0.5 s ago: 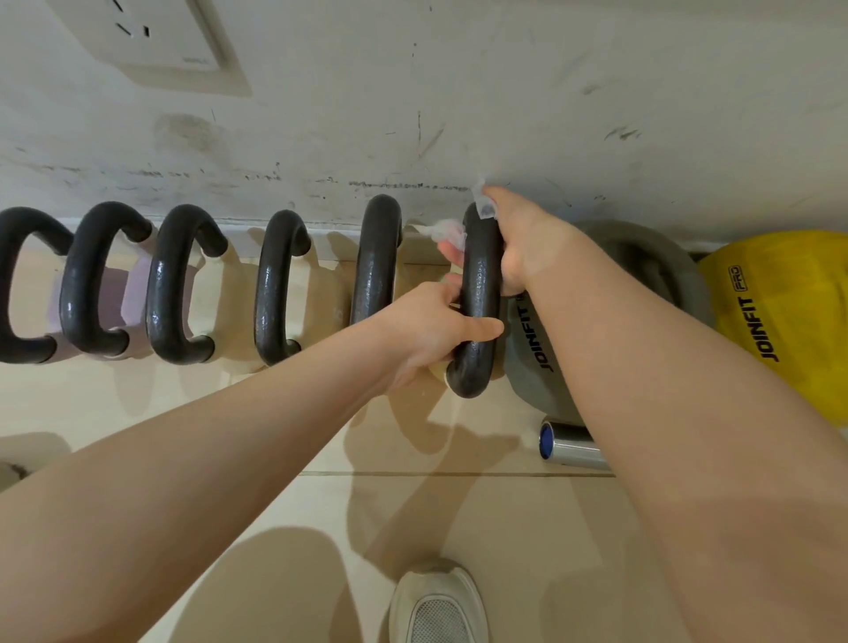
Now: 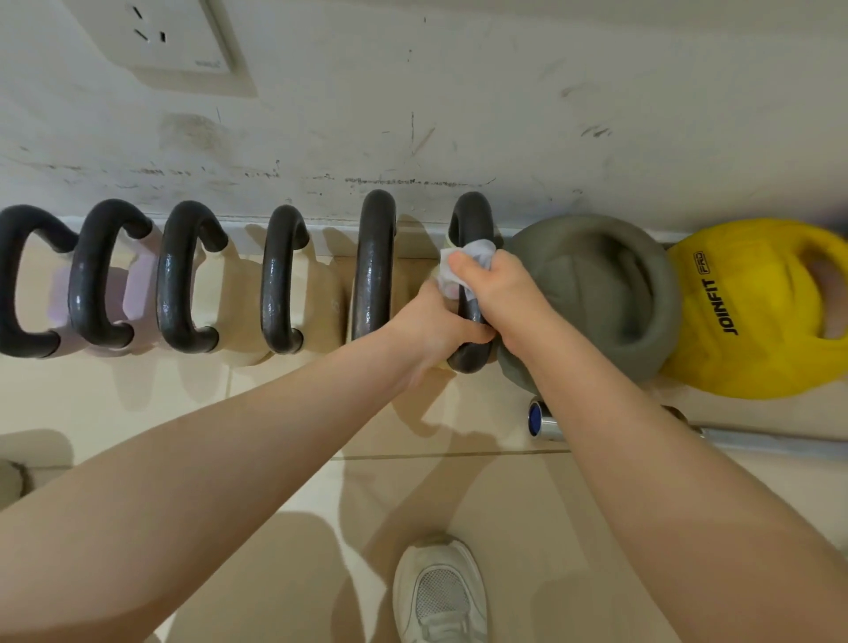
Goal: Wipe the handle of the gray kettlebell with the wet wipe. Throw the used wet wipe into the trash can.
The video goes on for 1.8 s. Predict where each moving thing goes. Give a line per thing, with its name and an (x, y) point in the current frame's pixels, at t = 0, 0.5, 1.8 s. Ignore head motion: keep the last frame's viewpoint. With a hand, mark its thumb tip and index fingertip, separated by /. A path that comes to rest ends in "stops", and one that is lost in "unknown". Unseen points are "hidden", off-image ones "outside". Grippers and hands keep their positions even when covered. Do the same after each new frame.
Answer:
white wet wipe: (465, 262) hidden outside
left hand: (497, 341)/(473, 298) (458, 388)/(428, 316) outside
right hand: (449, 251)/(453, 266) (458, 374)/(472, 346) outside

